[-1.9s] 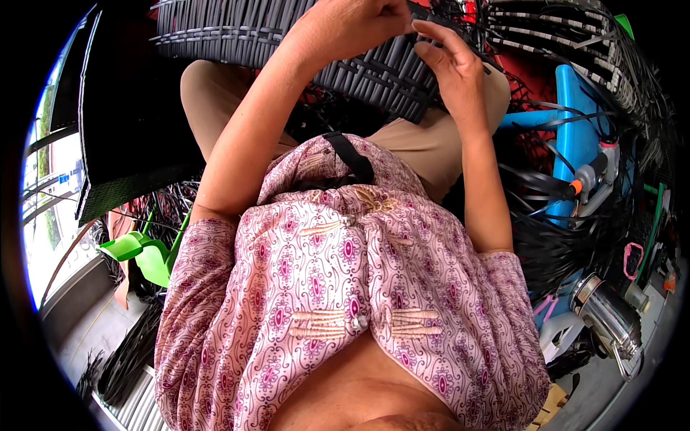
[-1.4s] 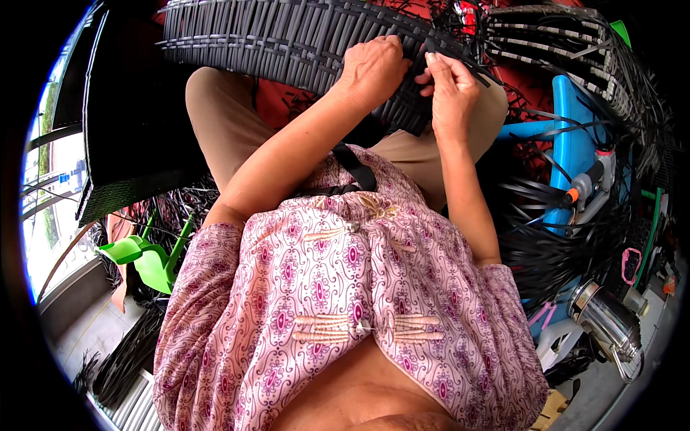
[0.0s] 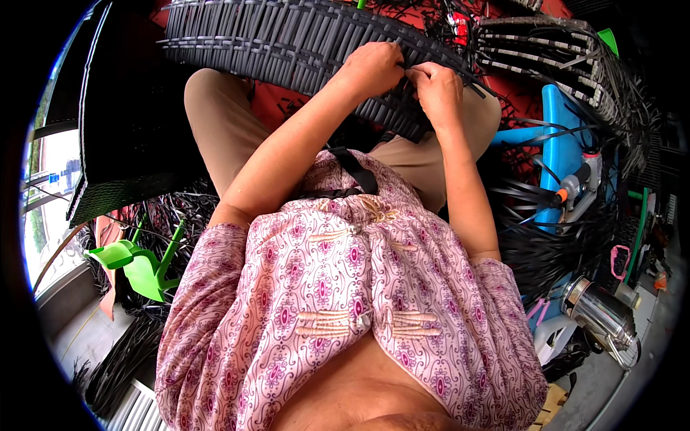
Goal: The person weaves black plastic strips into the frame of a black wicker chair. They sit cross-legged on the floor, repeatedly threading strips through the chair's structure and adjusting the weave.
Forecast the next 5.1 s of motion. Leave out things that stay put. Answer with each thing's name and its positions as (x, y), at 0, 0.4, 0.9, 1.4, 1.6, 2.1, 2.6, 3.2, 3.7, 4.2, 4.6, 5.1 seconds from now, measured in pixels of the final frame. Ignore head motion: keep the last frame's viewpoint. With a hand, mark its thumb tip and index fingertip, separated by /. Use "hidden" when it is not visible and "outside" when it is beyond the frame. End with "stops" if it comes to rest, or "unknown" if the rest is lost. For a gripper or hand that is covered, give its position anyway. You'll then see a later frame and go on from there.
black plastic weaving strip: (406, 68) (389, 66) (385, 49) (382, 60) (380, 59) (368, 64) (369, 38) (363, 46) (357, 47) (368, 45) (326, 16) (350, 32)
left hand: (401, 67)/(397, 58) (372, 57)/(368, 58) (374, 49)/(366, 45) (373, 57)/(368, 50) (373, 56)/(370, 50) (357, 59)/(350, 55) (353, 35)/(349, 34) (351, 45)/(351, 41) (352, 45)/(352, 38) (350, 42)/(348, 43) (304, 15)/(303, 9) (342, 39)/(331, 36)
right hand: (410, 69)/(411, 72) (400, 75)/(413, 63) (398, 51)/(393, 53) (388, 60)/(388, 65) (385, 60)/(385, 64) (377, 61)/(385, 60) (382, 40)/(377, 43) (370, 46)/(373, 52) (361, 43)/(365, 48) (368, 48)/(377, 34) (336, 33)/(344, 18) (356, 34)/(359, 32)

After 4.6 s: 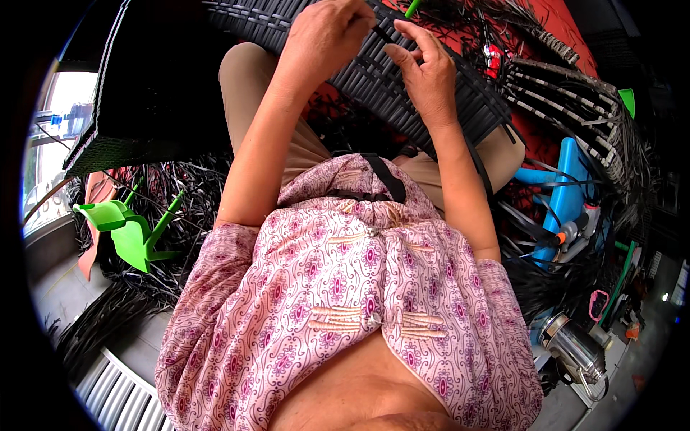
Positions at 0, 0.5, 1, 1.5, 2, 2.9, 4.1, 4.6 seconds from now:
black plastic weaving strip: (386, 26) (397, 45) (391, 54) (388, 51) (359, 15) (373, 35) (346, 18) outside
left hand: (367, 19)/(367, 13) (387, 50)/(376, 44) (382, 44)/(381, 42) (378, 45)/(376, 44) (344, 5)/(338, 3) (358, 33)/(356, 27) (317, 8)/(311, 9) outside
right hand: (391, 45)/(401, 32) (405, 50)/(407, 48) (394, 57)/(398, 52) (392, 54)/(397, 45) (361, 27)/(366, 17) (387, 38)/(386, 41) (371, 31)/(374, 7) (355, 5)/(353, 5)

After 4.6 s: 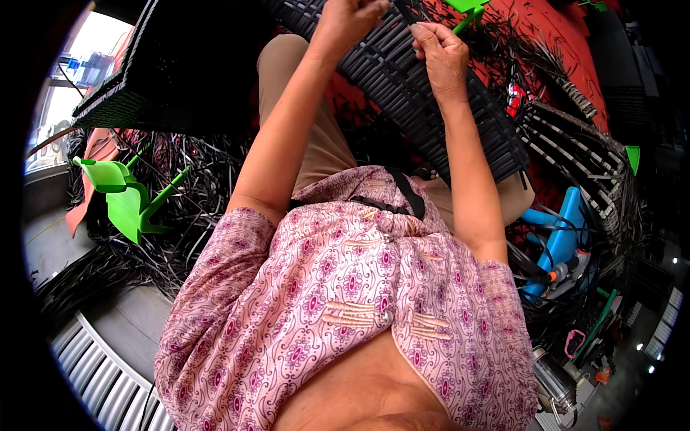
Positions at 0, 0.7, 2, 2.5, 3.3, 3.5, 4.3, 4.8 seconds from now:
black plastic weaving strip: (403, 18) (410, 41) (396, 38) outside (404, 31) stops
left hand: (385, 6)/(382, 11) (398, 42)/(392, 35) (376, 25)/(377, 27) outside (389, 23)/(386, 22) (388, 23)/(387, 18) (390, 26)/(394, 19) (390, 30)/(391, 24)
right hand: (415, 27)/(412, 26) (420, 44)/(419, 48) (401, 47)/(416, 30) outside (416, 37)/(414, 34) (410, 35)/(409, 33) stops

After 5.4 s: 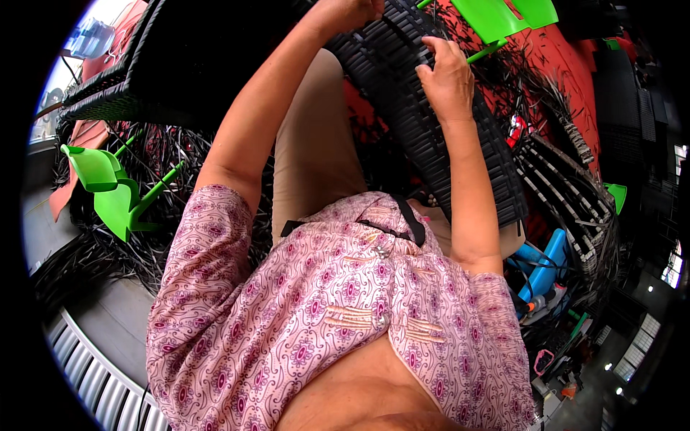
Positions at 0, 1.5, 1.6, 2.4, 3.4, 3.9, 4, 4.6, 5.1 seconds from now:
black plastic weaving strip: (404, 36) (401, 37) (400, 36) (388, 14) (397, 16) (385, 18) (385, 18) (363, 1) outside
left hand: (371, 9)/(376, 12) (390, 33)/(391, 30) (391, 34)/(392, 29) outside (379, 18)/(373, 11) (377, 15)/(378, 8) (378, 15)/(380, 9) outside outside
right hand: (423, 60)/(425, 37) (403, 40)/(405, 38) (403, 40)/(406, 37) (402, 31)/(414, 12) (407, 20)/(405, 20) (398, 19)/(397, 26) (396, 19)/(396, 25) (423, 46)/(444, 27) (524, 230)/(516, 225)

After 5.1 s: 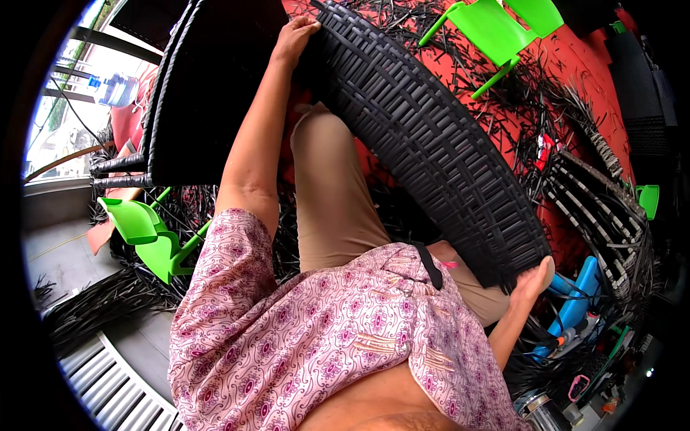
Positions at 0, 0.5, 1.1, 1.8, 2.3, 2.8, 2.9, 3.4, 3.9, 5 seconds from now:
black woven wicker chair panel: (437, 145) (469, 187) (446, 216) (433, 203) (425, 204) (417, 210) (418, 211) (439, 193) (448, 180) (448, 180)
black plastic weaving strip: (336, 39) (368, 129) (361, 188) (350, 180) (341, 189) (334, 188) (336, 185) (343, 161) (354, 184) (391, 160)
left hand: (319, 24)/(318, 26) (347, 120)/(347, 121) (335, 186)/(334, 184) (325, 178)/(323, 176) (316, 188)/(317, 185) (311, 187)/(313, 184) (313, 184)/(315, 182) (322, 162)/(324, 163) (343, 189)/(341, 184) (382, 157)/(376, 146)
right hand: (552, 257)/(545, 251) (602, 228)/(591, 226) (538, 162)/(533, 148) (445, 175)/(427, 154) (440, 182)/(421, 167) (430, 185)/(428, 169) (426, 184)/(429, 163) (424, 164)/(421, 129) (364, 192)/(364, 175) (401, 162)/(401, 166)

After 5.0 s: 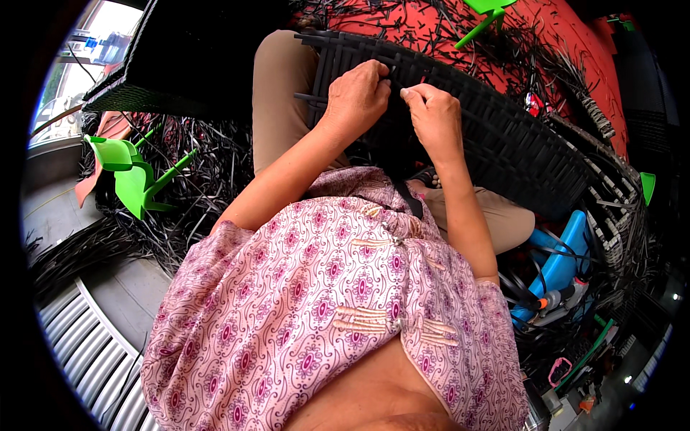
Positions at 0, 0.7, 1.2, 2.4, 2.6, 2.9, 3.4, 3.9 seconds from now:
black plastic weaving strip: (396, 86) (383, 89) (363, 86) (371, 78) (370, 80) (366, 90) (342, 81) (343, 77)
left hand: (386, 82)/(381, 71) (370, 87)/(361, 88) (356, 77)/(351, 80) (363, 79)/(359, 69) (363, 82)/(355, 73) (359, 87)/(349, 85) (314, 78)/(310, 83) (326, 76)/(320, 72)
right hand: (407, 88)/(407, 94) (394, 96)/(396, 79) (369, 86)/(369, 82) (377, 82)/(384, 84) (377, 83)/(383, 85) (373, 96)/(380, 85) (379, 99)/(378, 72) (361, 81)/(367, 81)

